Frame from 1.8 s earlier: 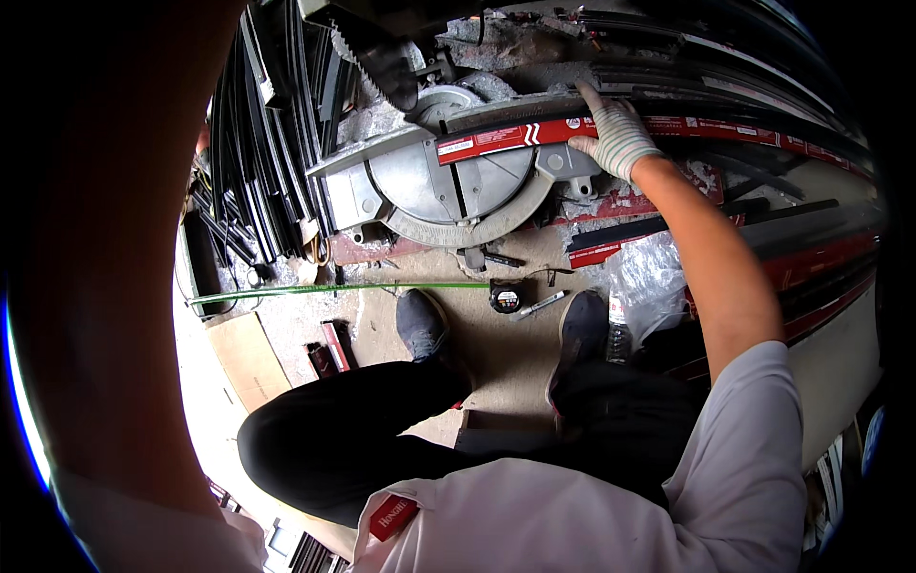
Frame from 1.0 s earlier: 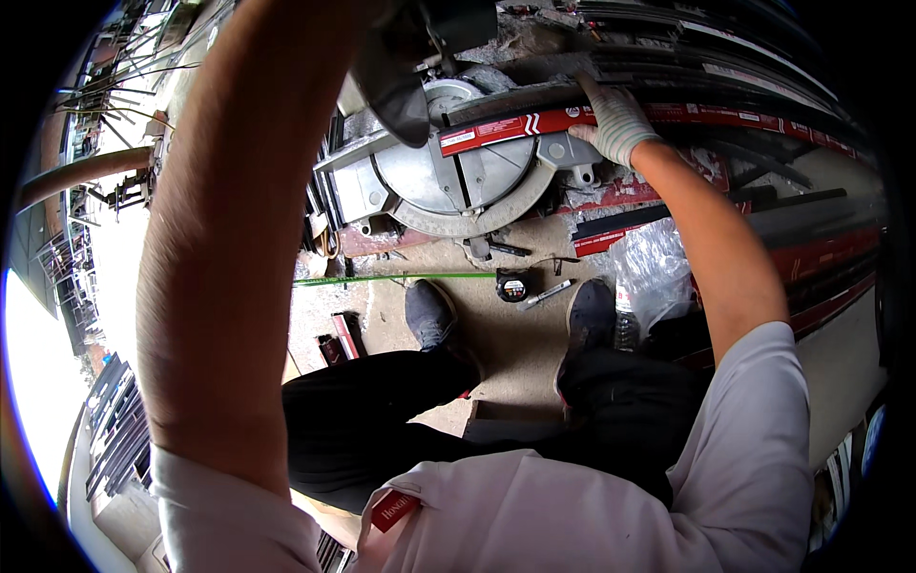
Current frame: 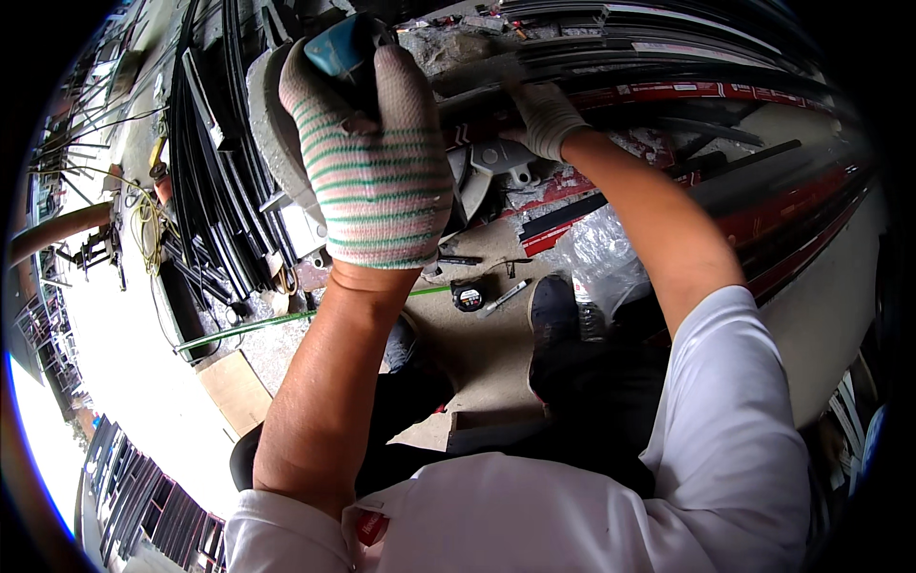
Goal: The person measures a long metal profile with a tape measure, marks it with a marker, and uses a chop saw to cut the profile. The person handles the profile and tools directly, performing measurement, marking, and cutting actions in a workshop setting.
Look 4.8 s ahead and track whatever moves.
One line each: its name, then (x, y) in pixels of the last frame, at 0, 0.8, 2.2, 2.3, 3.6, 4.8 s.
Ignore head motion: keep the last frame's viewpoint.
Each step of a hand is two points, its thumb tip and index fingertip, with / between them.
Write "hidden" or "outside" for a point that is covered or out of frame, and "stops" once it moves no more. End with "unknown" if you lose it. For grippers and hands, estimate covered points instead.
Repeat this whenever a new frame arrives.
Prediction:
chop saw with teal handle: (318, 86) (337, 95) (350, 118) (350, 118) (356, 122) (365, 138)
left hand: (407, 97)/(412, 49) (431, 115)/(369, 63) (442, 154)/(348, 109) (443, 155)/(349, 109) (458, 161)/(351, 116) (465, 187)/(376, 141)

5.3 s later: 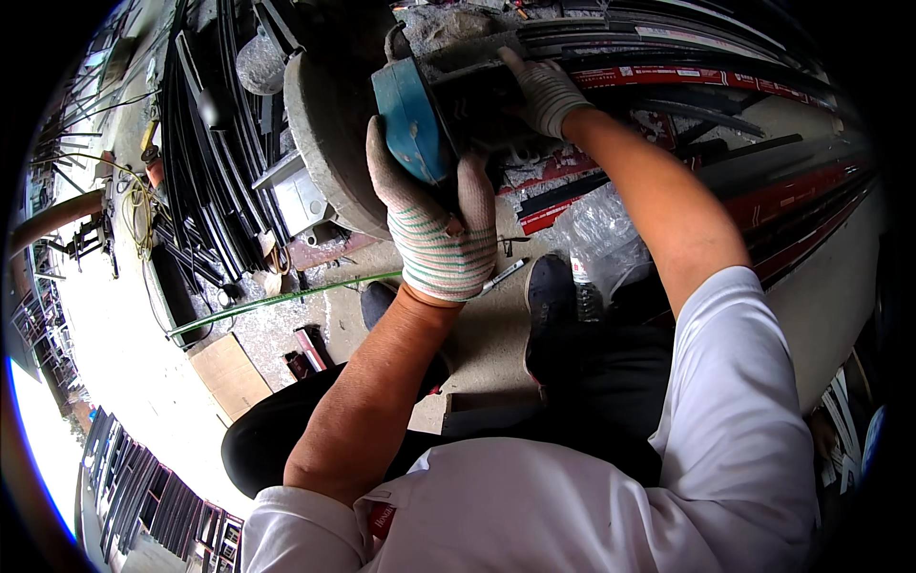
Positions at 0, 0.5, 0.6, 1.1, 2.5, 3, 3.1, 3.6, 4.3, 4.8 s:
long red and black metal profile: (630, 74) (609, 75) (612, 77) (612, 76) (600, 76) (609, 80) (604, 77) (602, 76) (611, 90) (611, 93)
chop saw with teal handle: (365, 115) (369, 132) (374, 133) (383, 130) (308, 31) (275, 45) stops
small metal profile offcut: hidden hidden hidden hidden hidden hidden hidden hidden (379, 139) (394, 164)
left hand: (467, 163)/(374, 116) (475, 179)/(382, 129) (476, 180)/(386, 130) (496, 191)/(406, 143) outside (94, 83)/(100, 65) (139, 148)/(138, 130) (335, 183)/(327, 155) (359, 172)/(370, 137) (377, 175)/(389, 153)
right hand: (505, 102)/(504, 49) (504, 101)/(505, 47) (506, 100)/(506, 46) (519, 96)/(509, 44) (512, 103)/(506, 47) (517, 102)/(513, 45) (520, 101)/(517, 44) (526, 104)/(518, 42) (538, 119)/(540, 53) (540, 126)/(536, 68)

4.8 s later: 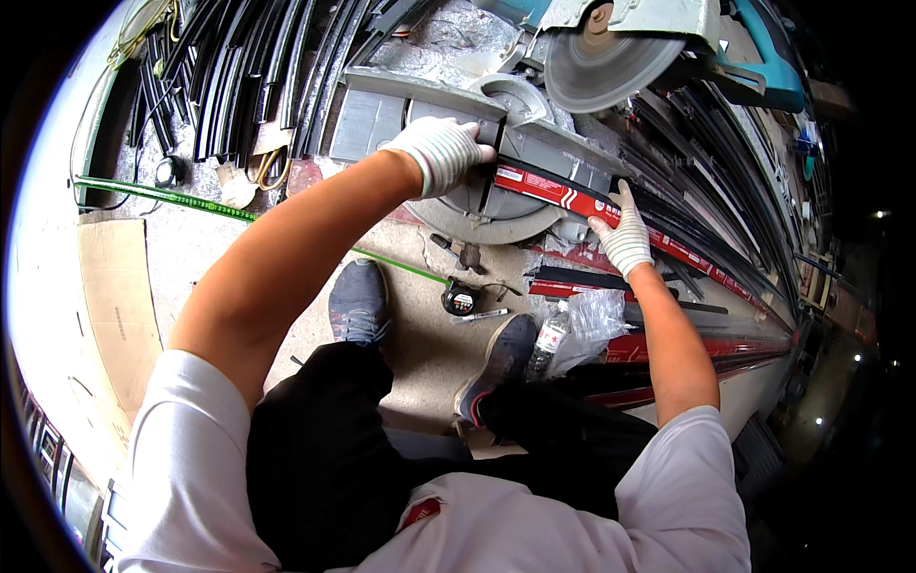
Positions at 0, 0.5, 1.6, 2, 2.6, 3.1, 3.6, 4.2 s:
small metal profile offcut: (484, 168) (436, 170) (190, 14) hidden hidden hidden hidden hidden
left hand: (461, 164)/(485, 154) (429, 180)/(437, 161) (182, 1)/outside unknown
right hand: (594, 221)/(624, 181) (592, 222)/(615, 186) (590, 222)/(611, 189) (586, 221)/(609, 188) (583, 219)/(606, 186) (585, 216)/(605, 184) (590, 218)/(611, 189) (626, 220)/(628, 232)

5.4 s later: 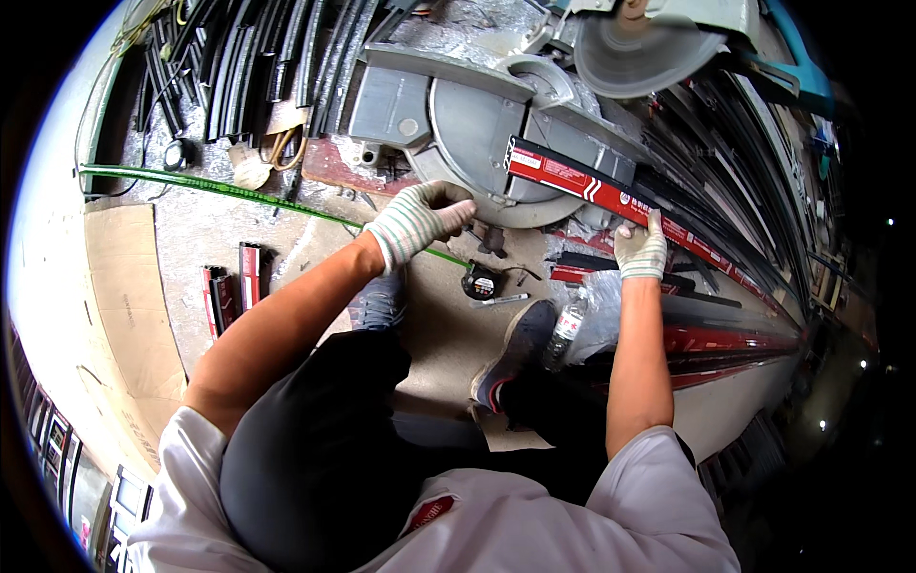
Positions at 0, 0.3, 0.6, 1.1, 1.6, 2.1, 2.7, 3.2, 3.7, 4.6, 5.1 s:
long red and black metal profile: (667, 226) (621, 209) (525, 178) (424, 138) (372, 112) (400, 116) (476, 131) (355, 102) (386, 108) (355, 105) (341, 102)
black tape measure with green blade: (481, 282) (481, 282) (481, 282) (481, 282) (481, 282) (481, 282) (476, 282) (479, 283) (509, 275) (560, 185) (516, 157)
left hand: (473, 206)/(468, 208) (474, 188)/(473, 192) (406, 134)/(417, 147) (214, 110)/(225, 119) (311, 95)/(330, 106) (282, 93)/(294, 106) (253, 94)/(269, 100) (260, 91)/(270, 103) (341, 164)/(328, 157) (341, 136)/(353, 110) (327, 126)/(331, 104)
right hand: (658, 209)/(646, 207) (619, 193)/(598, 191) (519, 159)/(502, 163) (637, 198)/(612, 190) (567, 148)/(540, 148) (468, 185)/(459, 188) (463, 295)/(484, 256) (472, 295)/(484, 255) (501, 281)/(498, 246) (550, 191)/(545, 157) (502, 164)/(503, 132)

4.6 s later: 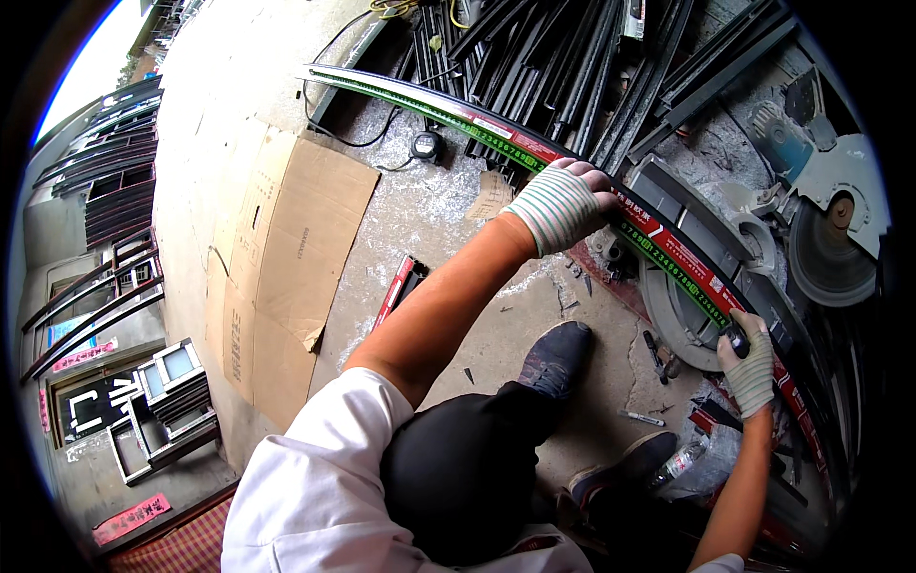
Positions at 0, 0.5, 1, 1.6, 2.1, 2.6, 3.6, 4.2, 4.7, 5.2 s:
long red and black metal profile: (618, 201) (607, 191) (603, 186) (666, 234) stops
black tape measure with green blade: (737, 341) (717, 304) (708, 290) stops
left hand: (600, 222)/(617, 205) (591, 206)/(601, 189) (588, 202)/(596, 182) (583, 198)/(596, 177) (583, 203)/(602, 178) (583, 201)/(604, 173) (620, 276)/(655, 248) (627, 277)/(666, 249) (638, 282)/(680, 252) (646, 291)/(686, 258)
right hand: (727, 342)/(735, 311) (705, 306)/(715, 278) (696, 291)/(706, 264) (690, 289)/(705, 268) (686, 287)/(704, 266) stops

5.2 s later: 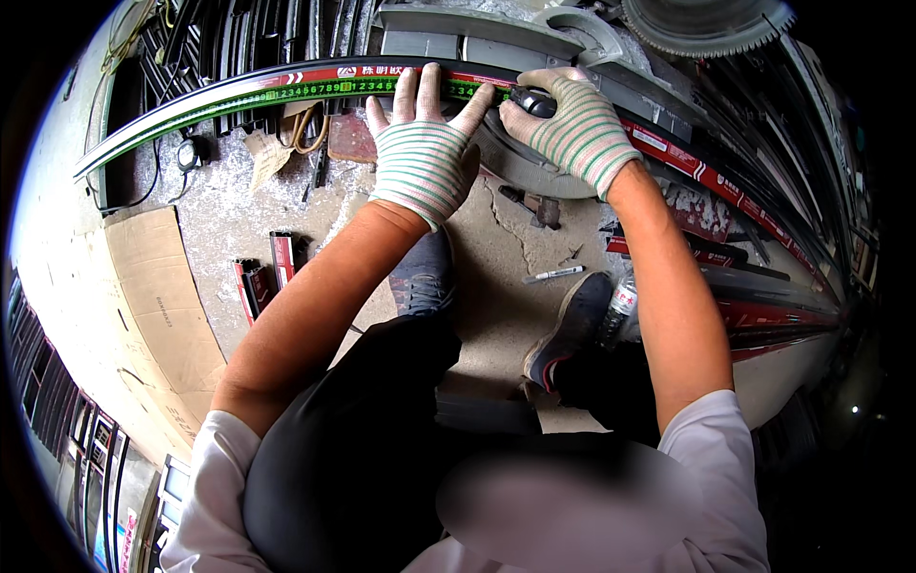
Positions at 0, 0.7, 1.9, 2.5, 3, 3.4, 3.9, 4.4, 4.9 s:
black tape measure with green blade: (534, 102) (543, 100) (576, 104) stops
white marker pen: (555, 274) (555, 274) (555, 274) (547, 273) (554, 269) (569, 216) (532, 152) (527, 144) (528, 139)
right hand: (507, 112)/(529, 80) (506, 101)/(535, 78) (548, 92)/(581, 77) (565, 259)/(569, 275) (558, 260)/(557, 268) (574, 211)/(567, 213) (516, 147)/(522, 143) (499, 152)/(499, 145) (505, 140)/(504, 138)

